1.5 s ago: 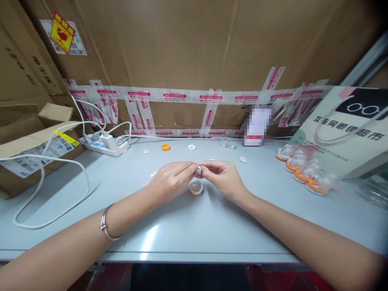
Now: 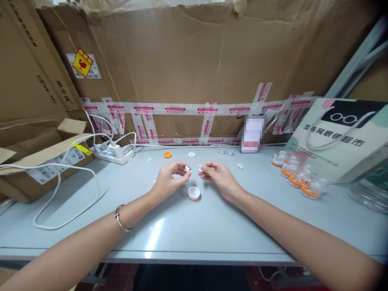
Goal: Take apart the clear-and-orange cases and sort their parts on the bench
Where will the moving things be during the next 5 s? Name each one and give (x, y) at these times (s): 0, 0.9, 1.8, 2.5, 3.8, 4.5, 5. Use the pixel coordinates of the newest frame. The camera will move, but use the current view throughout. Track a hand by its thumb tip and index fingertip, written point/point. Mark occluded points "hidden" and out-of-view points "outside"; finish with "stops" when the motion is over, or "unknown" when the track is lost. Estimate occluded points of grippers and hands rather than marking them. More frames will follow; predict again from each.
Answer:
white lens holder stem: (187, 169) (188, 166) (191, 174) (194, 173) (183, 162) (190, 175) (249, 168)
white perforated basket flap: (201, 168) (208, 167) stops
left hand: (191, 174)/(189, 170) (189, 168)/(189, 167) (191, 177)/(194, 174) (192, 178)/(197, 173) (184, 166)/(186, 161) (195, 180)/(197, 173) (193, 180)/(196, 171)
right hand: (201, 165)/(202, 167) (211, 166)/(217, 168) (195, 171)/(195, 175) (197, 169)/(198, 173) (212, 167)/(214, 167) (192, 174)/(192, 179) (250, 167)/(252, 166)

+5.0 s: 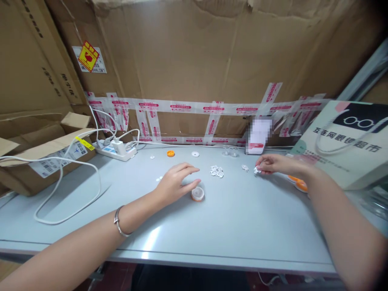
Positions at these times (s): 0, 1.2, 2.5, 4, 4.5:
round white inner cover: (198, 192) (198, 191) (205, 180) (174, 158) (174, 158)
left hand: (199, 180)/(202, 172) (202, 203)/(197, 189) (198, 184)/(201, 164) (196, 187)/(199, 187) (200, 194)/(200, 194)
right hand: (257, 169)/(259, 168) (199, 201)/(200, 188) (206, 184)/(205, 178) (204, 203)/(199, 187) (199, 200)/(200, 193)

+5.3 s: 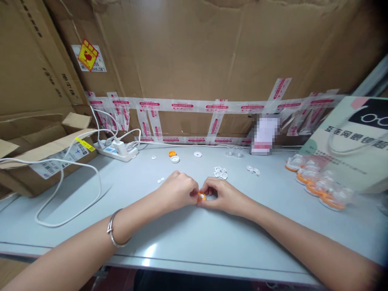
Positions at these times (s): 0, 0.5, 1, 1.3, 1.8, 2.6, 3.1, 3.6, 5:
orange case lid: (201, 198) (199, 197) (200, 196) (199, 195) (196, 189) stops
tiny white gear: (198, 195) (156, 165) (162, 176) (161, 177) stops
tiny white gear: hidden hidden hidden hidden hidden (199, 187) (203, 177) (180, 166) hidden
white center gear: hidden (202, 196) (202, 195) (202, 195) (198, 189) hidden hidden (199, 189) hidden
left hand: (195, 197)/(193, 199) (152, 167)/(153, 169) (159, 178)/(158, 180) (164, 172)/(165, 176) (200, 196)/(195, 188) (199, 195)/(197, 187) (200, 191)/(198, 176) (181, 169)/(181, 168) (197, 186)/(195, 187)
right hand: (200, 203)/(203, 197) (201, 203)/(203, 197) (202, 203)/(203, 197) (201, 202)/(202, 196) (195, 195)/(196, 190) (199, 190)/(199, 188) (199, 179)/(202, 178) (202, 171)/(201, 171) (201, 193)/(198, 187)

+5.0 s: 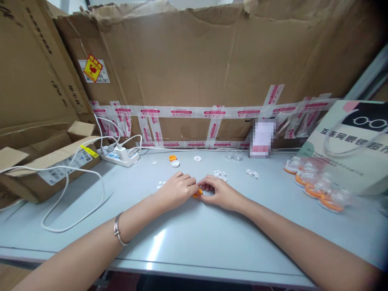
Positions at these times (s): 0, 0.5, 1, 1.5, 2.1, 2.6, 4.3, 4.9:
orange case lid: (198, 192) (200, 191) (199, 193) (196, 191) (196, 191) (196, 191) (204, 159) (204, 159)
white center gear: hidden hidden hidden (192, 182) (144, 171) (145, 170) hidden hidden
orange case lid with white base: (331, 206) (331, 206) (331, 206) (331, 206) (331, 206) (331, 206) (331, 206) (288, 204)
clear plastic case cup: (339, 199) (339, 199) (339, 199) (339, 199) (339, 199) (339, 199) (339, 199) (297, 198)
left hand: (196, 190)/(194, 191) (195, 191)/(191, 194) (195, 191)/(192, 193) (191, 182)/(190, 184) (143, 174)/(144, 177) (146, 171)/(146, 173) (190, 193)/(196, 195) (188, 191)/(193, 195)
right hand: (200, 197)/(197, 191) (201, 196)/(198, 191) (201, 196)/(197, 192) (199, 195)/(197, 191) (198, 195)/(196, 191) (198, 196)/(196, 191) (297, 158)/(298, 159) unknown

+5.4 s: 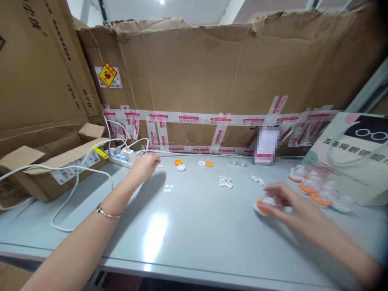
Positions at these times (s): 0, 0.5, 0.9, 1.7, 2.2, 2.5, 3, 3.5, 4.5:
orange case lid with white base: (263, 209) (209, 196) (206, 196) (202, 193) (204, 189) (204, 191) (206, 200) stops
clear plastic case cup: (271, 203) (213, 189) (209, 190) (205, 189) (208, 185) (209, 187) (210, 193) (210, 193) (217, 178)
left hand: (156, 163)/(160, 165) (156, 166)/(159, 165) (168, 165)/(167, 162) (208, 203)/(203, 195) (209, 202)/(205, 194) (208, 201)/(209, 196) (210, 208)/(206, 200) stops
right hand: (263, 204)/(267, 195) (207, 196)/(210, 187) (205, 199)/(208, 190) (203, 200)/(209, 194) (202, 195)/(209, 189) (204, 196)/(207, 191) (209, 204)/(209, 186) (207, 200)/(203, 196) (213, 182)/(212, 171)

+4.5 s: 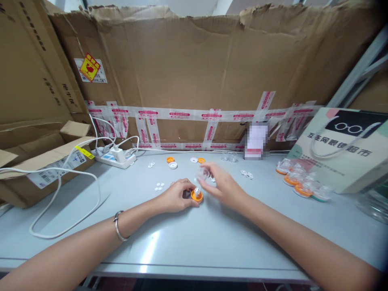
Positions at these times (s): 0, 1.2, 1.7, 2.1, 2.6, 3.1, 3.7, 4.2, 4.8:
clear plastic case cup: (204, 175) (225, 161) (229, 162) (229, 162) (229, 162) (229, 162) (229, 162) (229, 162) hidden
white lens holder stem: (197, 192) (197, 192) (196, 191) (196, 189) (201, 181) (197, 179) (198, 185) (200, 184) (191, 175)
left hand: (201, 205)/(198, 197) (200, 206)/(197, 196) (200, 206)/(197, 198) (200, 203)/(198, 196) (200, 202)/(201, 187) (195, 185)/(200, 176) (195, 187)/(202, 180) (195, 187)/(201, 184) (192, 179)/(195, 173)
right hand: (203, 178)/(201, 168) (217, 166)/(220, 160) (197, 193)/(192, 192) (197, 188)/(197, 188) (197, 185)/(203, 184) (198, 186)/(197, 184) (200, 183)/(195, 182) (200, 183)/(196, 183) (210, 167)/(211, 168)

